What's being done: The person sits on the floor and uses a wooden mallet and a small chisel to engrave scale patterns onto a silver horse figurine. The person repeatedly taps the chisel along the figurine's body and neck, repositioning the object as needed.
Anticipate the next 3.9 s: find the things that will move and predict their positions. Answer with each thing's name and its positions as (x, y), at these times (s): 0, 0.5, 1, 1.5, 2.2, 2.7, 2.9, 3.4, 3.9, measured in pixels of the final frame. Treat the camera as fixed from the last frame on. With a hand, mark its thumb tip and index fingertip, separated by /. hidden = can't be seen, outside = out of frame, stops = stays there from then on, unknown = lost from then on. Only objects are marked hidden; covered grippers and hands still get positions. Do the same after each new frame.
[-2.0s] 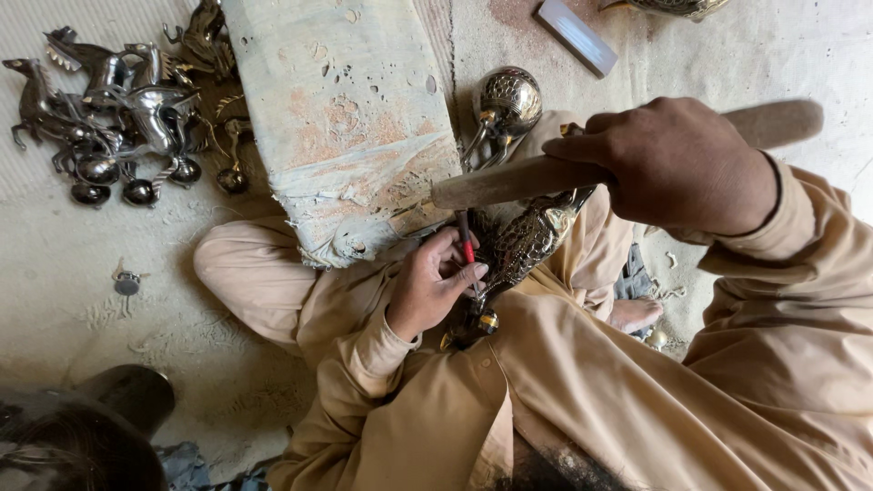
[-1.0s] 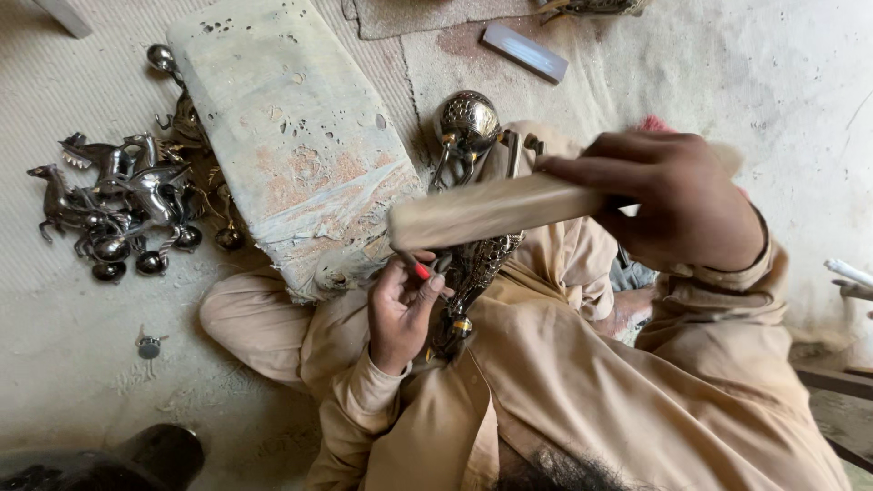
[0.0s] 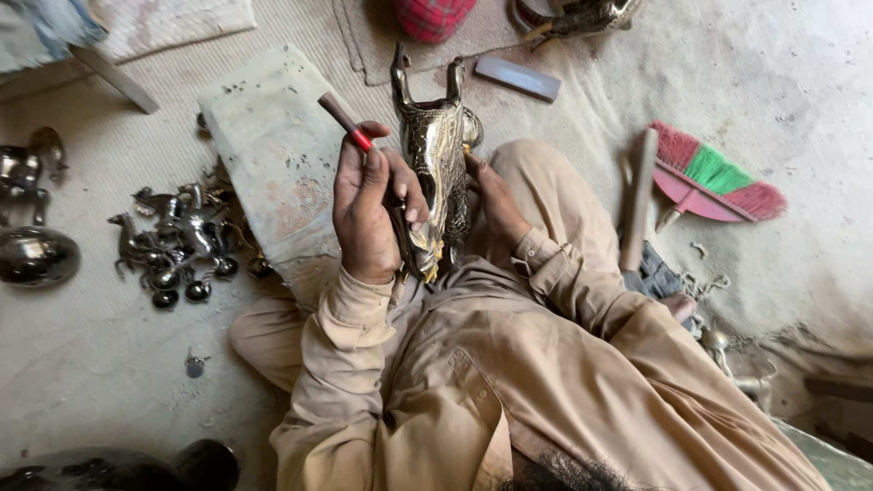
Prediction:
wooden mallet stick: (637, 199) (637, 199) (637, 199) (637, 199) (637, 199) (637, 199) (637, 199) (646, 178) (629, 170)
small chisel with red band: (362, 139) (330, 134) (211, 294) (247, 321) (248, 307) (273, 306) (265, 316) (254, 309) (320, 225)
large engraved silver horse figurine: (439, 170) (421, 163) (345, 204) (313, 215) (313, 190) (307, 199) (335, 174) stops
left hand: (373, 150)/(385, 128) (342, 148)/(354, 125) (221, 293)/(223, 272) (258, 315)/(258, 302) (258, 302)/(260, 289) (282, 301)/(282, 291) (272, 309)/(273, 300) (269, 306)/(252, 298) (343, 227)/(314, 208)
right hand: (478, 153)/(460, 138) (461, 154)/(446, 164) (427, 123)/(421, 120) (412, 139)/(400, 119) (439, 124)/(430, 130) (475, 143)/(471, 128) (534, 193)/(535, 180) (619, 198)/(653, 169) (626, 194)/(637, 178)

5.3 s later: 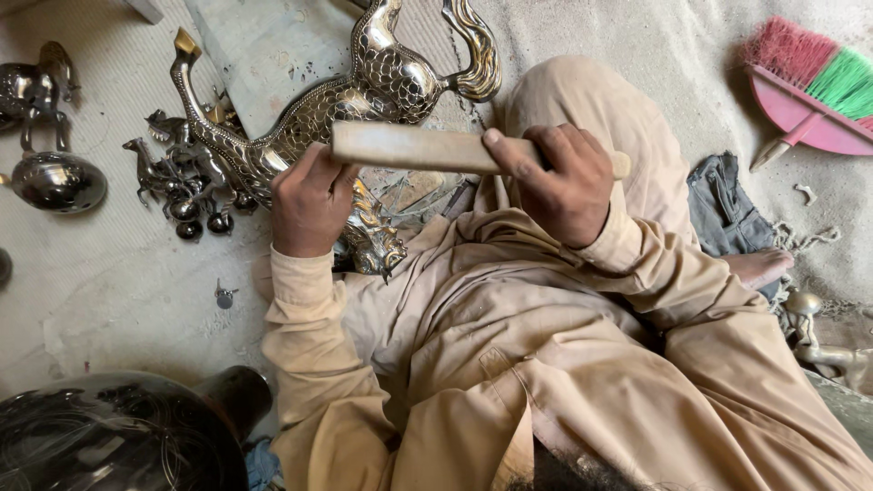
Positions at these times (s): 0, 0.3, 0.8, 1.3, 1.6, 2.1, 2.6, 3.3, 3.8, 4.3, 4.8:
wooden mallet stick: (477, 153) (469, 150) (458, 141) (458, 133) (455, 142) (493, 135) (466, 120) (452, 91) (456, 100) (445, 108) (437, 76)
small chisel with red band: hidden hidden (329, 160) (329, 161) (331, 165) (281, 163) (355, 140) (358, 136) (355, 134) (352, 137) (346, 136)
left hand: (359, 157)/(348, 148) (355, 156)/(346, 144) (350, 160)/(332, 140) (341, 163)/(329, 157) (347, 167)/(326, 162) (309, 159)/(277, 143) (368, 160)/(352, 101) (370, 158)/(357, 108) (365, 157)/(355, 113) (362, 159)/(350, 115) (356, 159)/(343, 119)
right hand: (517, 157)/(496, 132) (516, 154)/(491, 125) (516, 151)/(482, 113) (497, 146)/(465, 109) (483, 137)/(446, 106) (521, 174)/(507, 111) (506, 183)/(494, 113) (505, 152)/(475, 91) (510, 142)/(477, 83) (503, 142)/(468, 75) (496, 128)/(461, 60)

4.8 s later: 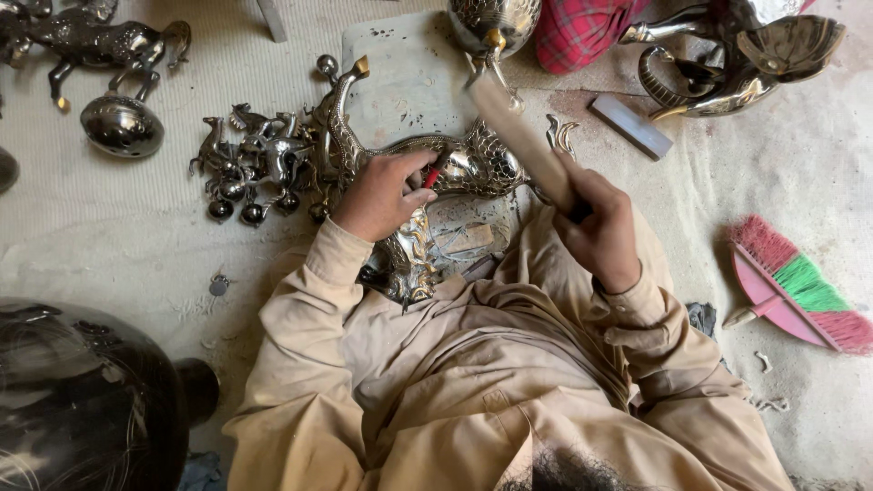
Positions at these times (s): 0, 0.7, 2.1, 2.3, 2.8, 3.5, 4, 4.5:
wooden mallet stick: (537, 155) (522, 147) (522, 171) (519, 172) (498, 154) (516, 170) (501, 154) (522, 175)
small chisel with red band: (432, 176) (421, 178) (411, 184) stops
left hand: (433, 196)/(435, 162) (425, 197)/(426, 161) (422, 198)/(413, 176) (423, 199)/(414, 175) (420, 202)/(415, 174) (423, 202)/(422, 176) (419, 206)/(417, 181) (421, 204)/(415, 185)
right hand: (561, 209)/(558, 151) (559, 189)/(540, 141) (537, 185)/(508, 144) (535, 186)/(506, 143) (535, 185)/(511, 136) (539, 197)/(518, 143) (539, 196)/(524, 143) (542, 198)/(521, 150)

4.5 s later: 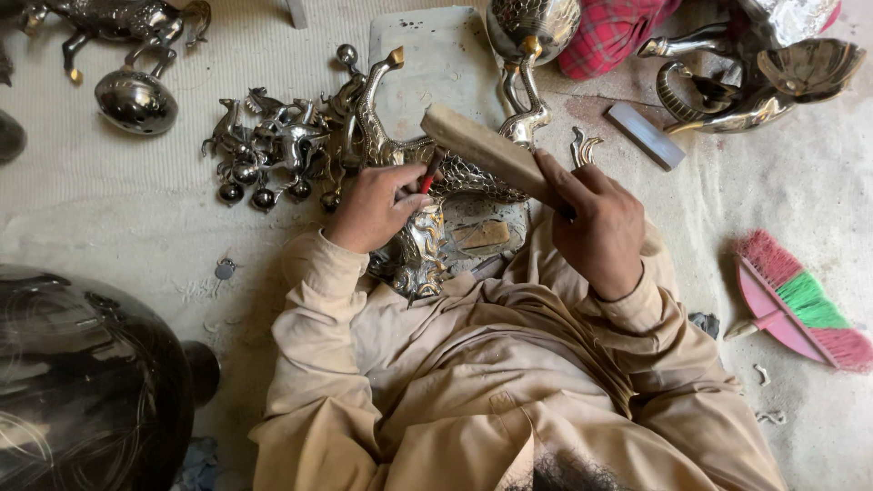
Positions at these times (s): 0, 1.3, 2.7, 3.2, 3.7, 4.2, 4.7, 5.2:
wooden mallet stick: (537, 179) (600, 76) (443, 138) (449, 144) (462, 146) (439, 157) (444, 160) (463, 163)
small chisel with red band: (427, 181) (352, 203) (370, 200) (370, 204) (366, 215) (364, 225) (365, 233) (366, 236)
left hand: (431, 201)/(427, 181) (371, 214)/(357, 194) (387, 212)/(376, 186) (388, 213)/(374, 197) (384, 222)/(369, 207) (384, 227)/(369, 218) (386, 230)/(370, 224) (386, 236)/(373, 237)
right hand: (555, 203)/(539, 153) (564, 119)/(561, 80) (463, 141)/(453, 127) (456, 141)/(450, 130) (462, 146)/(443, 130) (448, 147)/(439, 132) (435, 155)/(433, 140) (439, 163)/(439, 148)

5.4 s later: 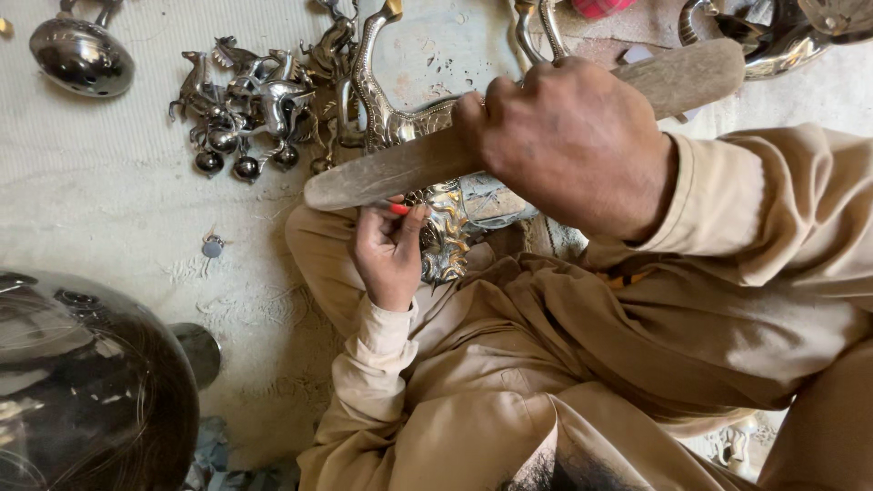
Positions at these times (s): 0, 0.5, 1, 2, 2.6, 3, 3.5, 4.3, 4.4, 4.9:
wooden mallet stick: (527, 127) (504, 143) (529, 138) (478, 166) (510, 156) (530, 145) (481, 167) (498, 156) (528, 143) (502, 156)
small chisel with red band: (398, 209) (398, 213) (399, 217) (404, 226) (413, 229) (410, 230) (414, 229) (417, 229) stops
left hand: (417, 212)/(403, 212) (421, 213)/(406, 217) (420, 218)/(407, 220) (424, 223)/(409, 226) (430, 229)/(419, 230) (429, 231)/(420, 231) (431, 230)/(420, 229) (437, 233)/(424, 229) (437, 233)/(424, 233) (438, 234)/(428, 227)
right hand: (498, 128)/(495, 102) (498, 132)/(492, 103) (522, 131)/(509, 95) (518, 145)/(508, 117) (522, 145)/(512, 118) (527, 143)/(503, 119) (527, 155)/(503, 132) (520, 143)/(503, 127) (528, 143)/(508, 127) (528, 149)/(504, 130)

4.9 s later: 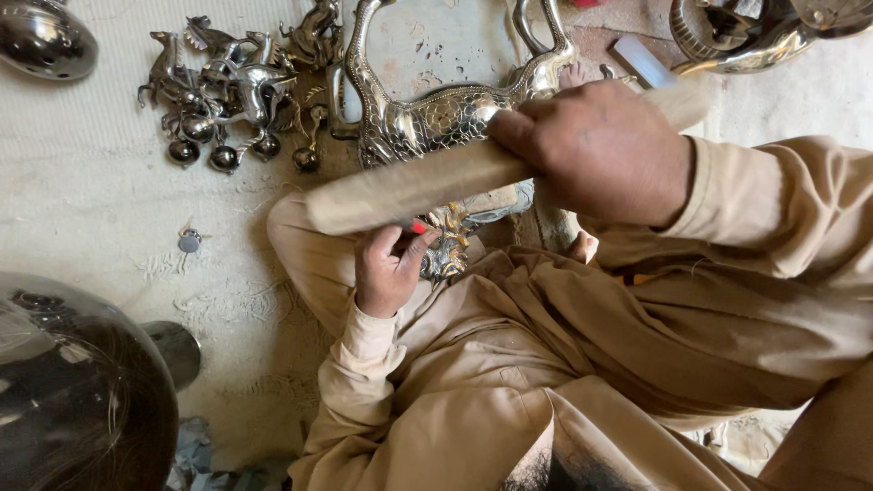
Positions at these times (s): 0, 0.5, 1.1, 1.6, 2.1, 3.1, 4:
wooden mallet stick: (507, 157) (525, 157) (517, 156) (517, 166) (579, 54) (607, 55) (568, 83)
small chisel with red band: (417, 226) (420, 228) (414, 227) (415, 227) (353, 221) (346, 205) (423, 145)
large engraved silver horse figurine: (446, 123) (446, 123) (446, 123) (446, 123) (472, 133) (436, 116) (436, 116)
left hand: (434, 231)/(424, 224) (435, 233)/(421, 230) (431, 234)/(419, 229) (429, 233)/(418, 228) (378, 216)/(357, 203) (359, 198)/(348, 188) (434, 164)/(421, 129)
right hand: (535, 150)/(510, 129) (529, 153)/(516, 135) (535, 161)/(514, 135) (541, 159)/(523, 135) (544, 110)/(555, 78) (591, 128)/(594, 64) (577, 173)/(596, 74)

